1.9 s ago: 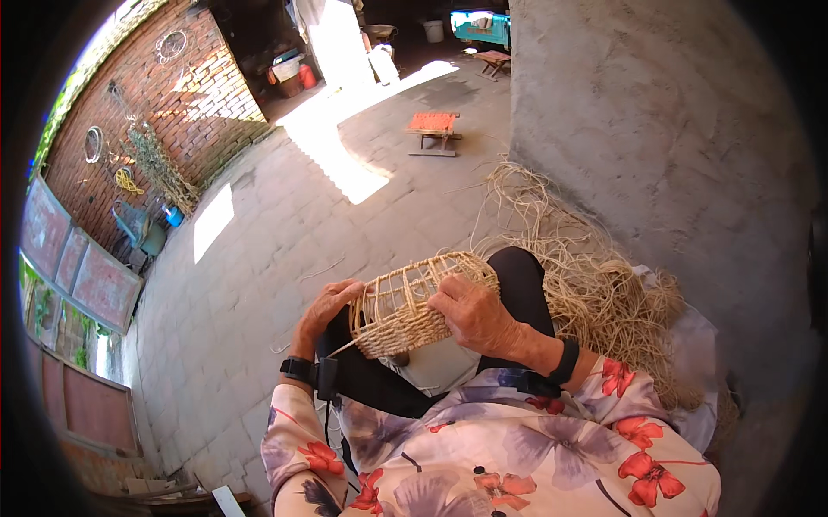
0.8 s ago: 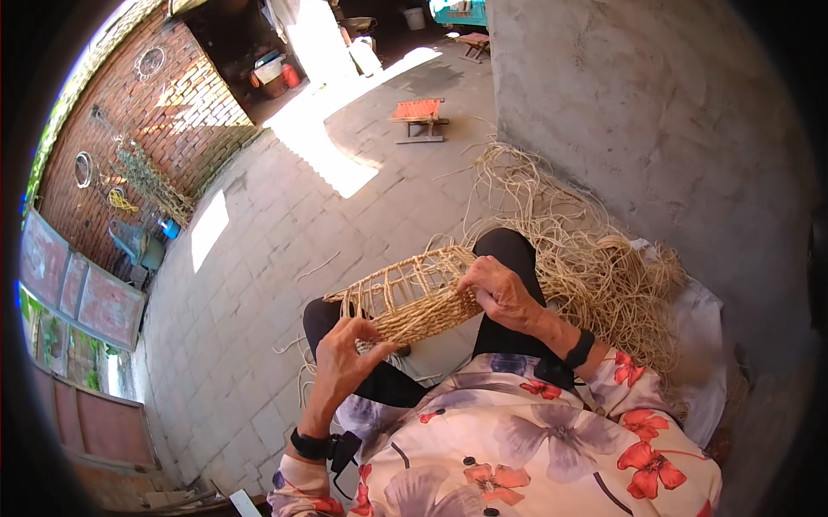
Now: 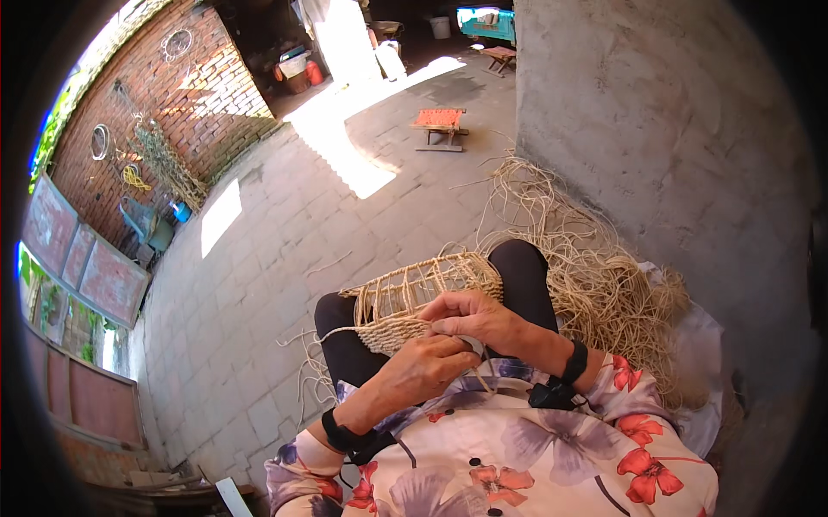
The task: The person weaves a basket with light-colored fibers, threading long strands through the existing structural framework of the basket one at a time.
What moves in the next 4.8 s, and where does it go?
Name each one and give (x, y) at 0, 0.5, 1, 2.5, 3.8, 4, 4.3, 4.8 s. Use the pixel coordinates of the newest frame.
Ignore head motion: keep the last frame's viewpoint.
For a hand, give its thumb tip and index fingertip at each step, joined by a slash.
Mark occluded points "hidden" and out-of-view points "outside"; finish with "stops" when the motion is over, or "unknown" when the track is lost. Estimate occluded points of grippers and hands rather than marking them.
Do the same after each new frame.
partly woven straw basket: (420, 297) (431, 293) (435, 294) (418, 306) (408, 309) (408, 309) (405, 313) (404, 316)
long straw weaving strand: (420, 323) (454, 298) (463, 325) (453, 341) (418, 302) (515, 370) (510, 368) (498, 370)
left hand: (459, 366)/(473, 360) (438, 309)/(439, 297) (450, 309)/(454, 303) (438, 283)/(443, 264) (393, 308)/(392, 295) (393, 304)/(397, 286) (397, 309)/(415, 284) (410, 302)/(434, 275)
right hand: (435, 326)/(424, 325) (474, 297)/(476, 296) (467, 294)/(470, 289) (459, 294)/(460, 287) (430, 308)/(428, 299) (445, 308)/(444, 304) (434, 312)/(438, 308) (429, 316)/(431, 311)

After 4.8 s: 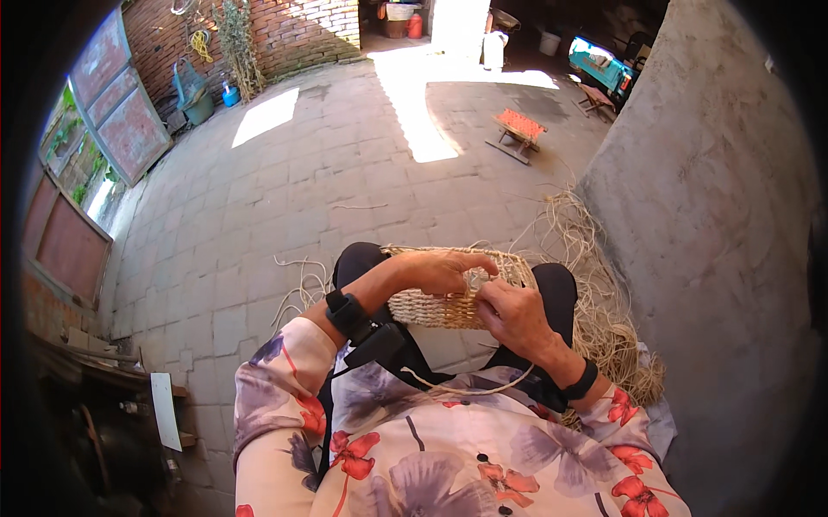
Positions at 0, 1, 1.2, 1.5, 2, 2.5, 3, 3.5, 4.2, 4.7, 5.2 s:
partly woven straw basket: (453, 292) (465, 283) (466, 285) (466, 285) (466, 285) (466, 285) (466, 285) (472, 285) (476, 283) (461, 287) (480, 285)
long straw weaving strand: (517, 380) (510, 365) (431, 272) (374, 271) (438, 281) (450, 283) (342, 296) (373, 304) (377, 304) (468, 270) (518, 273)
left hand: (465, 282)/(499, 267) (459, 295)/(454, 294) (375, 259)/(370, 264) (330, 266)/(324, 267) (431, 286)/(428, 280) (438, 288)/(432, 283) (235, 300)/(232, 301) (462, 294)/(463, 287) (465, 295)/(469, 290) (418, 276)/(419, 274) (470, 307)/(469, 293)
right hand: (480, 303)/(486, 299) (473, 296)/(474, 285) (527, 273)/(534, 257) (560, 291)/(562, 286) (555, 292)/(553, 293) (554, 293)/(553, 293) (549, 294)/(547, 293) (524, 301)/(521, 294) (513, 305)/(504, 296) (489, 273)/(490, 258) (534, 277)/(534, 269)

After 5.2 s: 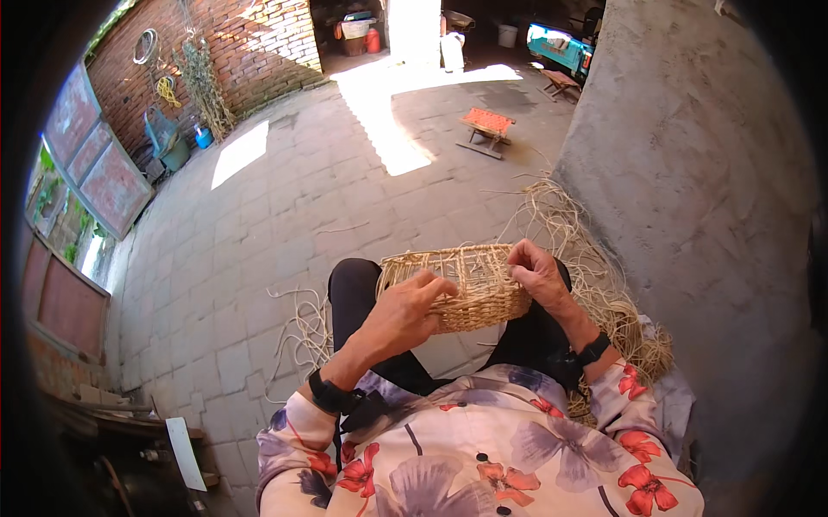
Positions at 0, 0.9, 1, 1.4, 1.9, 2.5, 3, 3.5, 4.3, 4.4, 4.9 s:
long straw weaving strand: (498, 269) (536, 270) (514, 286) (581, 362) (522, 355) (521, 349) (540, 346) (475, 326) (515, 316) (516, 316) (522, 340)
left hand: (451, 310)/(449, 297) (439, 314)/(440, 311) (466, 349)/(476, 340) (476, 369)/(478, 362) (455, 306)/(464, 302) (462, 298)/(472, 290) (459, 288)/(460, 269) (450, 272)/(454, 248) (477, 270)/(488, 261) stops
right hand: (514, 270)/(513, 263) (554, 277)/(546, 262) (517, 301)/(507, 275) (507, 307)/(495, 315) (493, 321)/(483, 310) (492, 284)/(494, 280) (504, 287)/(508, 283) (477, 286)/(484, 285) (509, 309)/(505, 288) (513, 308)/(506, 289) (489, 287)/(492, 282)

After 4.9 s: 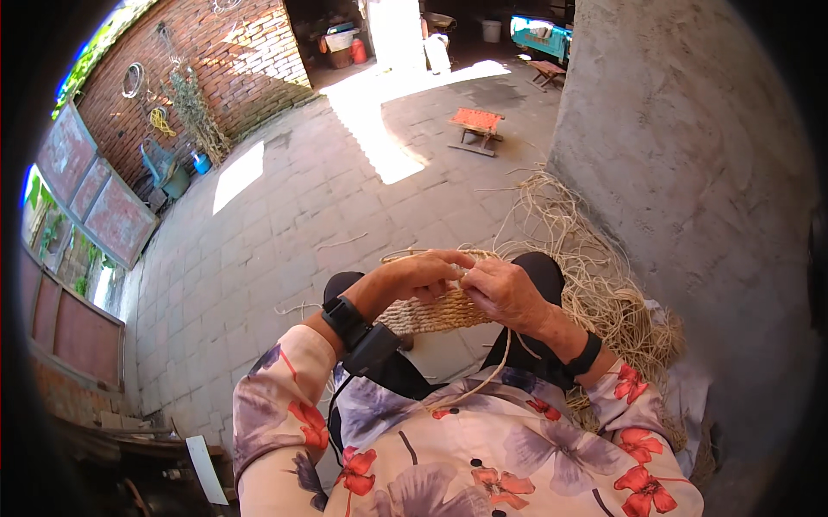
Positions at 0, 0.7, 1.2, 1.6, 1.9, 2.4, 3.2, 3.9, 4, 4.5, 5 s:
long straw weaving strand: (507, 343) (509, 347) (501, 340) (427, 282) (406, 280) (434, 282) (429, 290) (499, 278) (497, 278) (508, 278) (510, 273)
left hand: (458, 276)/(473, 267) (456, 286)/(481, 278) (446, 283)/(452, 275) (430, 276)/(426, 271) (405, 273)/(406, 267) (422, 286)/(440, 276) (424, 287)/(435, 281) (420, 291)/(446, 262) (420, 290)/(447, 264) (439, 294)/(462, 270) (446, 282)/(470, 269)
right hand: (470, 291)/(472, 286) (468, 299)/(467, 295) (473, 293)/(472, 287) (451, 288)/(451, 274) (443, 280)/(445, 277) (457, 294)/(455, 287) (454, 296)/(453, 288) (443, 299)/(444, 295) (443, 299)/(443, 296) (463, 301)/(462, 292) (455, 299)/(456, 296)

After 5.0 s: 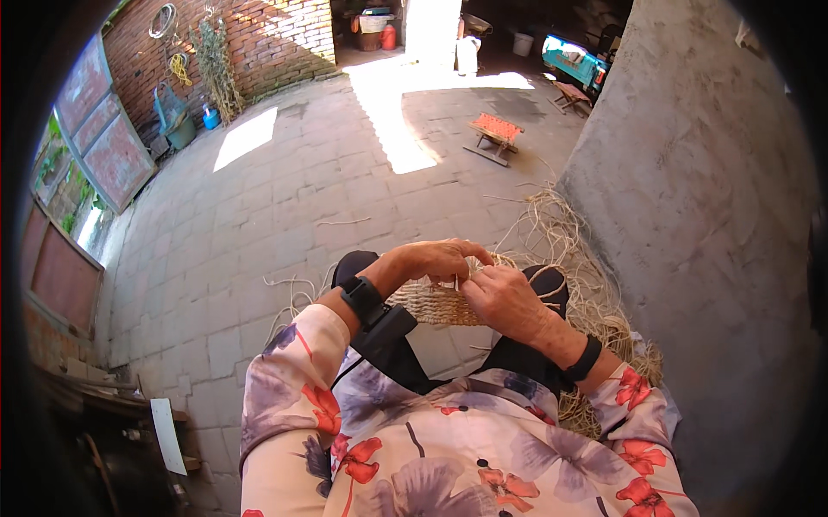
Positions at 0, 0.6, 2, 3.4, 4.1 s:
long straw weaving strand: (546, 278) (551, 277) (327, 288) (315, 294) (461, 293)
left hand: (465, 279)/(488, 270) (447, 284)/(451, 277) (257, 283)/(259, 288) (447, 258)/(436, 267) (434, 316)/(427, 305)
right hand: (473, 296)/(475, 294) (478, 301)/(483, 296) (546, 287)/(548, 280) (524, 309)/(509, 298) (507, 304)/(506, 283)

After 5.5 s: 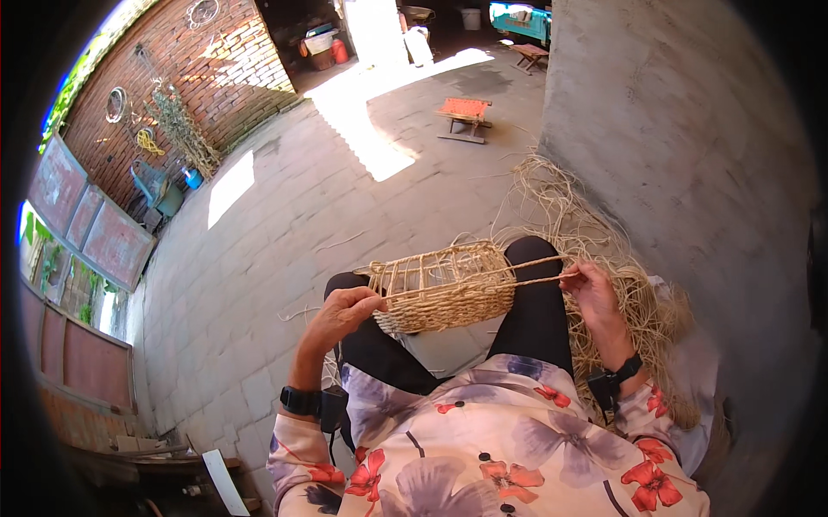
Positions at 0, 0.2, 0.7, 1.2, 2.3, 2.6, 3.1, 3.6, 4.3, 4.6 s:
long straw weaving strand: (517, 268) (522, 267) (471, 320) (471, 316) (481, 293) (479, 291) (478, 290) (520, 349) (534, 297) (521, 344)
left hand: (378, 300)/(383, 312) (366, 302)/(371, 311) (464, 320)/(461, 321) (464, 316)/(458, 314) (444, 277)/(463, 264) (447, 290)/(481, 273) (448, 292)/(474, 274) (460, 294)/(474, 266) (453, 287)/(472, 277) (455, 287)/(469, 276)
right hand: (583, 260)/(573, 269) (581, 264)/(576, 264) (484, 323)/(485, 316) (487, 315)/(483, 308) (491, 296)/(492, 292) (488, 297)/(491, 295) (486, 297)/(489, 295) (468, 302)/(465, 296) (461, 307)/(463, 304) (468, 300)/(469, 297)

